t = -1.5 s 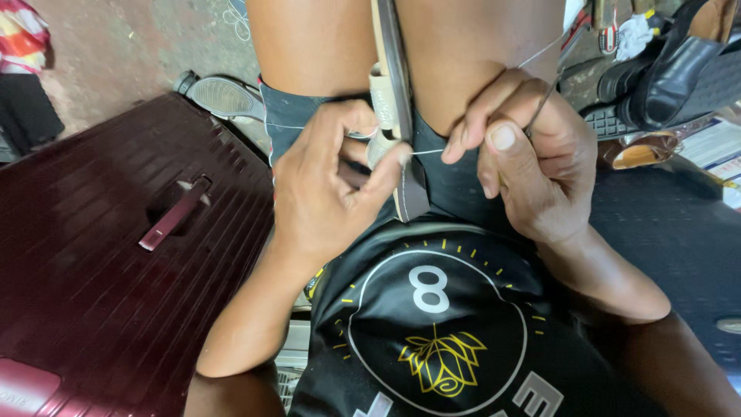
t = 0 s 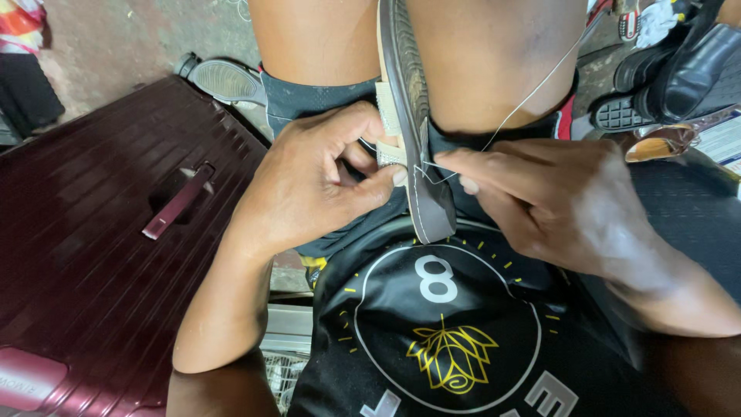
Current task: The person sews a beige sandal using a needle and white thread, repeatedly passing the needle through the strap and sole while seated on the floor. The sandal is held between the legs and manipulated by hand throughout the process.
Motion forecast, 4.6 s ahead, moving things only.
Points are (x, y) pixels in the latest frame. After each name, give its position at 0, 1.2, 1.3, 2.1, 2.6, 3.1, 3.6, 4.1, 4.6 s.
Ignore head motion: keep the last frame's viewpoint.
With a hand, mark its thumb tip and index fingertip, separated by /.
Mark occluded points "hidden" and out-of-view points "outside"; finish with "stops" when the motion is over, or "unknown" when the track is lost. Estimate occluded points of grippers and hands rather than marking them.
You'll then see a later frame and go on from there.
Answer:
beige sandal with rhinestone straps: (405, 125) (406, 117) (406, 117) (414, 130) (417, 121) (417, 118) (416, 118) (434, 107) (525, 92)
white thread: (509, 118) (495, 109) (493, 109) (443, 171) (447, 161) (520, 83) (519, 80) hidden hidden
left hand: (394, 175)/(388, 150) (398, 168)/(399, 132) (397, 165)/(398, 132) (399, 168)/(405, 132) (415, 167)/(409, 124) (400, 166)/(403, 128) (403, 162)/(399, 127) (421, 173)/(395, 100) (467, 88)/(476, 42)
right hand: (481, 183)/(454, 157) (483, 194)/(443, 142) (481, 189)/(444, 145) (479, 157)/(453, 146) (474, 161)/(441, 147) (478, 152)/(440, 130) (459, 144)/(466, 146) (501, 134)/(499, 127) (589, 54)/(550, 12)

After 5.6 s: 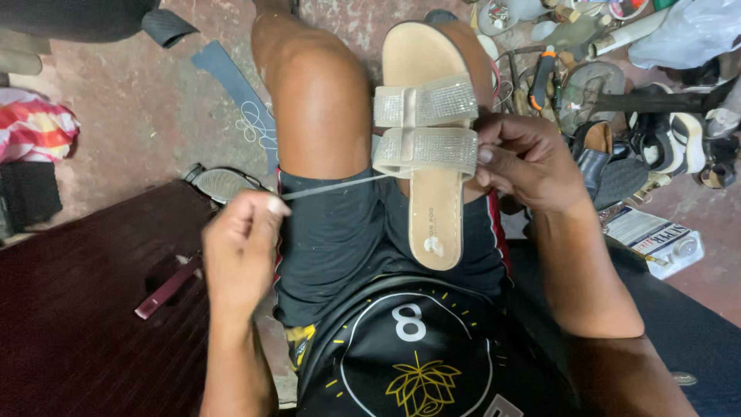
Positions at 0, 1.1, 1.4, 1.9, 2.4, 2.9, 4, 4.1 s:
beige sandal with rhinestone straps: (431, 145) (395, 157) (389, 162) (381, 161) (379, 163) (381, 162) (368, 185) (369, 186)
white thread: (336, 185) (378, 208) (319, 192) (319, 191) (313, 193) (376, 231) (384, 206) (383, 208)
sewing needle (awl) with yellow handle: hidden (469, 191) (415, 200) (406, 197) (408, 195) (410, 193) (379, 200) (380, 202)
left hand: (275, 206)/(284, 210) (369, 198)/(386, 193) (376, 206)/(386, 195) (373, 204)/(380, 198) (372, 202)/(373, 193) (374, 196)/(378, 184) (345, 201)/(346, 189) (348, 205)/(349, 192)
right hand: (485, 151)/(479, 155) (438, 192)/(427, 184) (430, 201)/(418, 190) (421, 201)/(410, 190) (419, 204)/(411, 194) (405, 203)/(443, 192) (412, 202)/(419, 202) (416, 207)/(420, 205)

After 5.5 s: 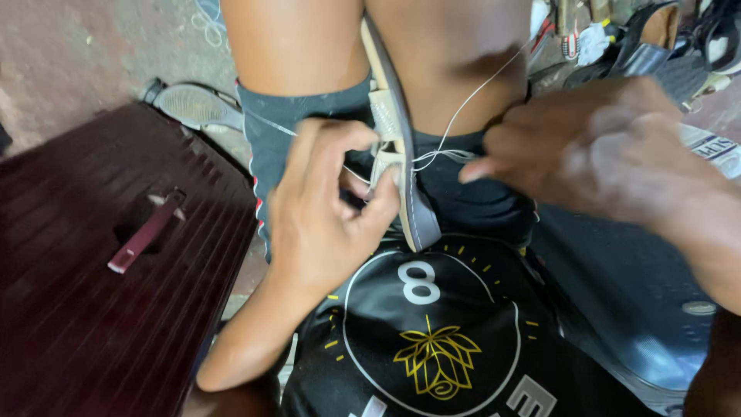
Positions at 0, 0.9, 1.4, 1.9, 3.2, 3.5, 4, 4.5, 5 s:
beige sandal with rhinestone straps: (397, 141) (399, 135) (388, 102) (381, 76) (379, 147) stops
white thread: (440, 151) (430, 165) (427, 184) (460, 93) (346, 200) (303, 199) (409, 174) stops
sewing needle (awl) with yellow handle: hidden hidden hidden (735, 36) (428, 184) (424, 181) (430, 187) (432, 167) hidden
left hand: (392, 169)/(367, 138) (403, 183)/(410, 160) (434, 188)/(444, 111) (431, 202)/(425, 98) (350, 205)/(326, 206) (243, 208)/(237, 255) (359, 204)/(342, 169) (350, 193)/(337, 212) (362, 197)/(344, 176)
right hand: (469, 168)/(529, 151) (435, 192)/(441, 153) (437, 189)/(441, 173) outside (376, 225)/(406, 138) (373, 207)/(393, 129) (412, 237)/(428, 124) (381, 210)/(407, 132) (435, 191)/(459, 186)

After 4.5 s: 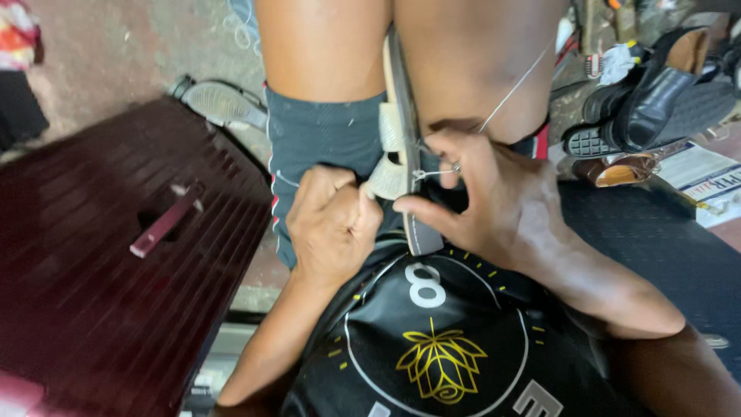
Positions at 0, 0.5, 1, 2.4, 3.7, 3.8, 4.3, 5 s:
beige sandal with rhinestone straps: (401, 148) (402, 145) (409, 143) (408, 154) (435, 168) (449, 174) (479, 183) (474, 178)
white thread: (431, 174) (435, 176) (434, 168) (460, 113) (410, 157) (433, 168) (396, 117) (383, 129)
sewing needle (awl) with yellow handle: (454, 169) hidden hidden (430, 178) hidden hidden hidden hidden
left hand: (371, 190)/(357, 207) (382, 195)/(367, 173) (391, 184)/(358, 188) (397, 197)/(386, 168) (440, 212)/(424, 179) (453, 220)/(439, 182) (502, 208)/(482, 161) (494, 208)/(469, 178)
right hand: (400, 208)/(431, 134) (456, 192)/(479, 189) (478, 137)/(481, 171) (475, 189)/(447, 168) (515, 180)/(483, 166) (511, 185)/(482, 168) (495, 170)/(488, 158) (497, 178)/(491, 163)

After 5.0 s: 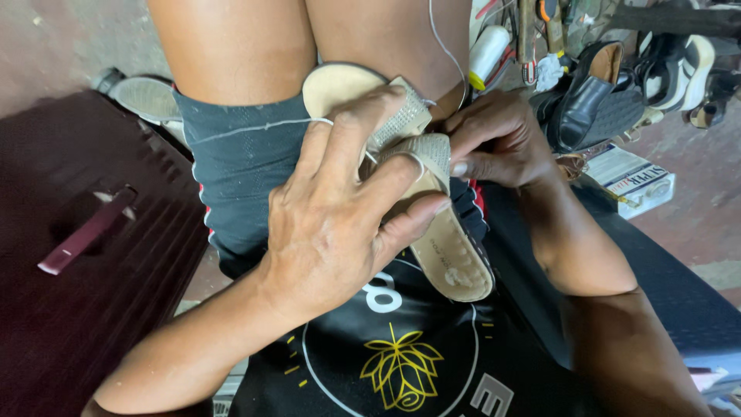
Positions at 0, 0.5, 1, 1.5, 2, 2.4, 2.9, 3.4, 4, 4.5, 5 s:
beige sandal with rhinestone straps: (419, 174) (414, 180) (413, 184) (409, 183) (409, 181) (398, 173) (389, 166) (377, 164) (356, 164) (349, 162) (363, 159)
white thread: (318, 120) (315, 122) (312, 131) (305, 128) (304, 127) (242, 141) (325, 214) (283, 206) (263, 179) (258, 180) (267, 176)
left hand: (439, 204)/(411, 172) (441, 205)/(414, 169) (441, 207)/(408, 175) (442, 204)/(409, 169) (437, 206)/(402, 176) (377, 196)/(366, 193) (332, 216)/(310, 194) (367, 257)/(370, 243) (339, 195)/(343, 180) (345, 190)/(337, 171) (352, 185)/(351, 171)
right hand: (442, 174)/(437, 159) (434, 169)/(432, 159) (432, 175)/(427, 166) (446, 169)/(437, 169) (438, 171)/(437, 168) (434, 175)/(436, 170) (434, 169)/(433, 161) (426, 177)/(422, 169) (408, 188)/(396, 178) (420, 197)/(392, 180) (396, 185)/(437, 175)

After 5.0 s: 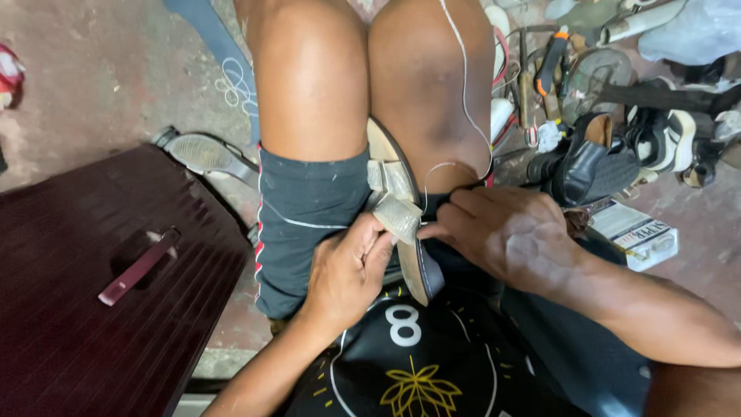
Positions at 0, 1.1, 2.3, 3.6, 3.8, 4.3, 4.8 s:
beige sandal with rhinestone straps: (401, 214) (401, 194) (402, 189) (403, 190) (399, 183) (399, 184) (390, 207)
white thread: (324, 226) (446, 220) (342, 227) (461, 204) (432, 247) (434, 241) (434, 189)
left hand: (390, 234)/(390, 223) (443, 254)/(430, 229) (436, 266)/(441, 197) (451, 269)/(445, 192) (448, 265)/(433, 183) (447, 267)/(441, 198) (352, 253)/(320, 284)
right hand: (428, 235)/(460, 228) (467, 230)/(507, 227) (434, 247)/(438, 240) (532, 152)/(535, 157) (550, 138)/(545, 148) (466, 246)/(460, 227) (398, 267)/(424, 210)

